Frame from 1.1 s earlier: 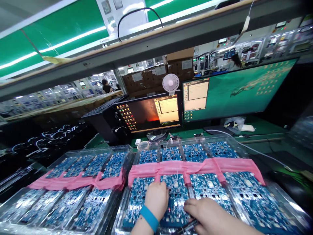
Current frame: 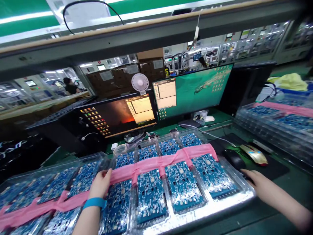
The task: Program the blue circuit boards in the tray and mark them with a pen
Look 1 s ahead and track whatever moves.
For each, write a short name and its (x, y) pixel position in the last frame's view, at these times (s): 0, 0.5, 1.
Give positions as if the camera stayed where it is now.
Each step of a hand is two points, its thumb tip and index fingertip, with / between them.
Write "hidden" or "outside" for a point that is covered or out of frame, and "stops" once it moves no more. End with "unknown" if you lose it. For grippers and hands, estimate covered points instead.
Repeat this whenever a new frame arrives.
left hand: (111, 169)/(108, 171) (138, 196)/(137, 184) outside
right hand: (245, 179)/(240, 171) (224, 225)/(211, 210) outside

